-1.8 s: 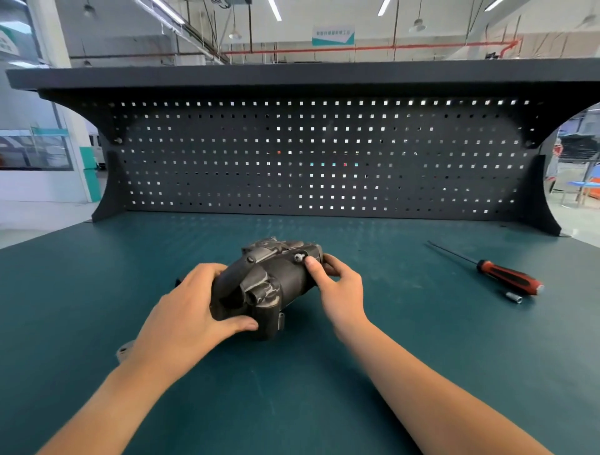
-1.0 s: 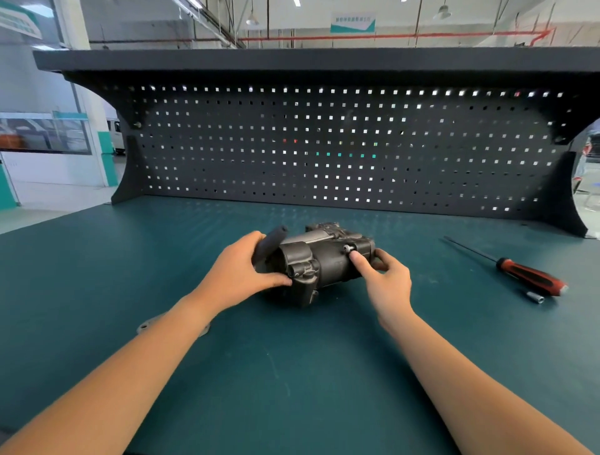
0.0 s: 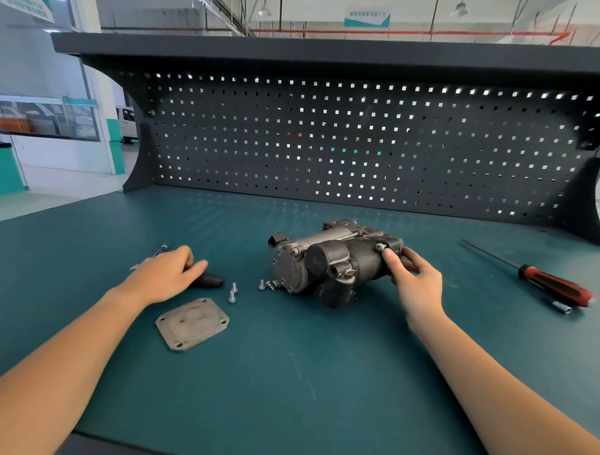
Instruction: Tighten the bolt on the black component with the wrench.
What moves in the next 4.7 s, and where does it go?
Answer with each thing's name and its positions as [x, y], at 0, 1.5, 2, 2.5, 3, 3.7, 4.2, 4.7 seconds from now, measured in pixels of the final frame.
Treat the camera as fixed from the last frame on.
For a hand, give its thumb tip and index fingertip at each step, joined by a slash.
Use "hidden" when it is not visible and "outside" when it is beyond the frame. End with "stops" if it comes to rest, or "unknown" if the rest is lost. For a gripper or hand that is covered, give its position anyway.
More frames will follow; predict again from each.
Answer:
black and silver compressor assembly: [335, 260] [335, 261] [347, 258] [344, 260] [333, 261] [332, 262] [331, 262] [337, 262]
black-handled ratchet wrench with extension: [187, 279] [172, 277] [172, 277] [172, 277] [172, 277] [139, 229] [178, 200] [293, 220]
small silver bolt: [262, 285] [244, 284] stops
left hand: [204, 257]/[184, 271] [255, 264]/[258, 258] [338, 306]/[348, 248] [333, 318]/[340, 259] [321, 254]/[310, 188] [143, 239]/[139, 249] [220, 198]/[238, 206] [304, 220]/[327, 221]
right hand: [383, 248]/[392, 243] [381, 249]/[386, 248] [417, 239]/[388, 248] [373, 257]/[391, 245] [378, 257]/[389, 250] stops

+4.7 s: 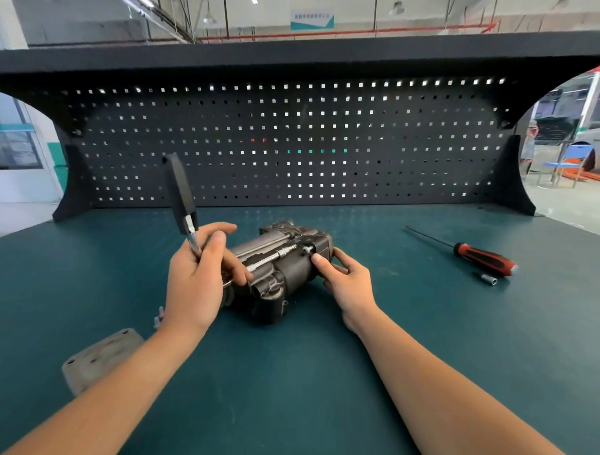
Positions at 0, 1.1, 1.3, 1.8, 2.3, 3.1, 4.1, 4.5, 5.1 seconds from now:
black-handled ratchet wrench with extension: [191, 235] [172, 246] [169, 247] [170, 243] [173, 245] [247, 345] [205, 265] [182, 248] [191, 252]
left hand: [214, 231]/[236, 230] [201, 248]/[222, 251] [198, 249]/[217, 251] [196, 252]/[210, 245] [196, 252]/[208, 245] [264, 296]/[278, 296] [220, 250]/[237, 248] [202, 241]/[220, 244] [211, 237]/[220, 237]
right hand: [311, 257]/[327, 246] [308, 257]/[325, 247] [308, 257]/[325, 247] [308, 257]/[325, 247] [307, 257]/[322, 246] [292, 248]/[302, 251] [299, 239]/[307, 247] [286, 250]/[309, 246] [289, 253]/[307, 241]

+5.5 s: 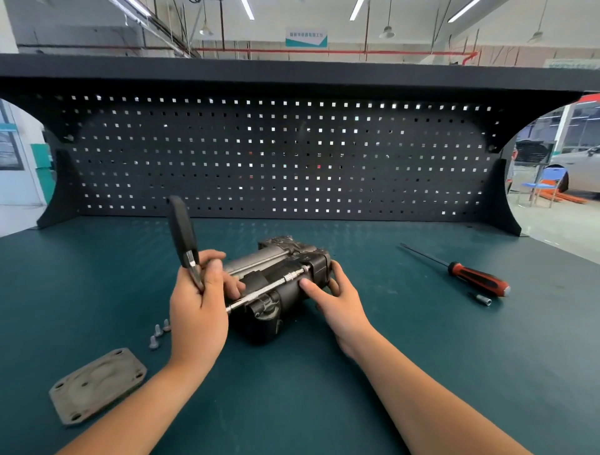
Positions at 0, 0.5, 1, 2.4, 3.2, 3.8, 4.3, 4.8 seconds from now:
black and silver compressor assembly: [269, 284] [265, 283] [266, 283] [267, 273] stops
black-handled ratchet wrench with extension: [193, 267] [170, 265] [175, 271] [272, 302] [216, 268] [279, 329] [202, 290] [292, 316]
left hand: [214, 256]/[226, 257] [193, 259]/[206, 260] [195, 263]/[209, 263] [263, 289]/[277, 279] [242, 258]/[251, 265] [273, 305]/[296, 295] [230, 271]/[236, 274] [288, 306]/[312, 292]
right hand: [298, 280]/[309, 257] [308, 283]/[314, 269] [287, 284]/[306, 256] [292, 265]/[300, 260] [288, 265]/[303, 261] [296, 262]/[303, 262] [292, 264]/[304, 261] [298, 258]/[300, 262]

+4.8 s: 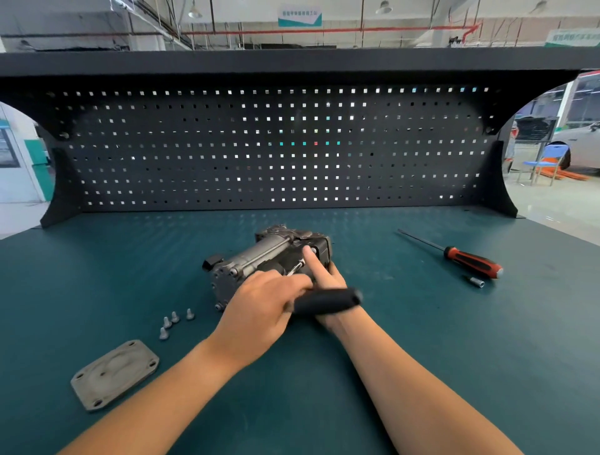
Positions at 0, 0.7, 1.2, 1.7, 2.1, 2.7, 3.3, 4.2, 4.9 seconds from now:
black-handled ratchet wrench with extension: [292, 305] [313, 326] [287, 266] [231, 247] [310, 312] [313, 332] [299, 274] [269, 277] [241, 297]
left hand: [289, 296]/[311, 282] [300, 299]/[321, 297] [293, 264]/[303, 265] [253, 245]/[258, 245] [300, 290]/[322, 290] [296, 290]/[313, 295] [287, 264]/[306, 264] [286, 268]/[292, 265] [282, 293]/[269, 294]
right hand: [297, 249]/[299, 253] [301, 257]/[304, 257] [299, 257]/[306, 254] [294, 253]/[304, 250] [300, 255]/[324, 262] [302, 257]/[335, 265] [302, 256]/[334, 265] [296, 261]/[320, 281] [306, 263]/[317, 284]

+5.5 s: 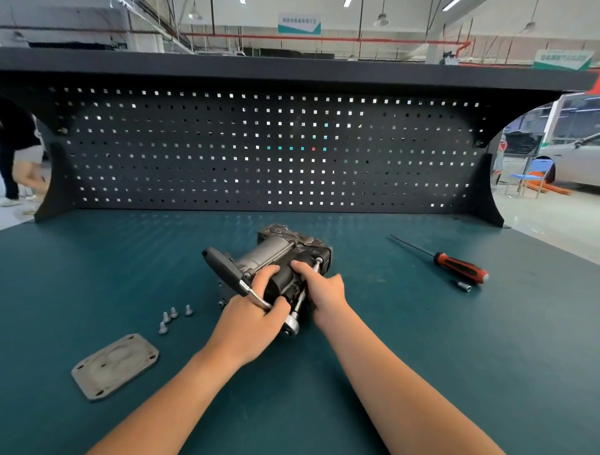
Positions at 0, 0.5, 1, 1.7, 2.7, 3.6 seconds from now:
black-handled ratchet wrench with extension: [250, 293] [252, 290] [251, 275] [252, 273] [252, 265] [274, 267]
left hand: [280, 295]/[282, 261] [294, 293]/[288, 254] [313, 299]/[306, 265] [295, 294]/[304, 281] [296, 294]/[304, 267] [301, 275]/[292, 247]
right hand: [287, 263]/[323, 271] [305, 258]/[326, 280] [303, 255]/[323, 284] [302, 257]/[321, 284] [328, 256]/[325, 241] [308, 253]/[326, 282]

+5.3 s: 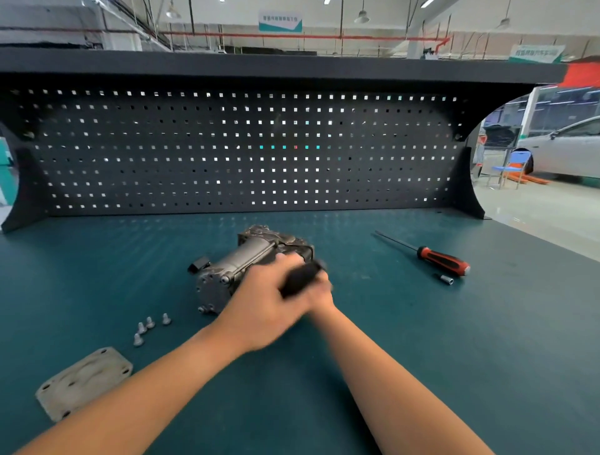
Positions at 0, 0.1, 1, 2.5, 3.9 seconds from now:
black and silver compressor assembly: hidden [263, 267] [268, 268] [252, 265] [249, 263]
black-handled ratchet wrench with extension: hidden [233, 272] [262, 260] [307, 318] [274, 279]

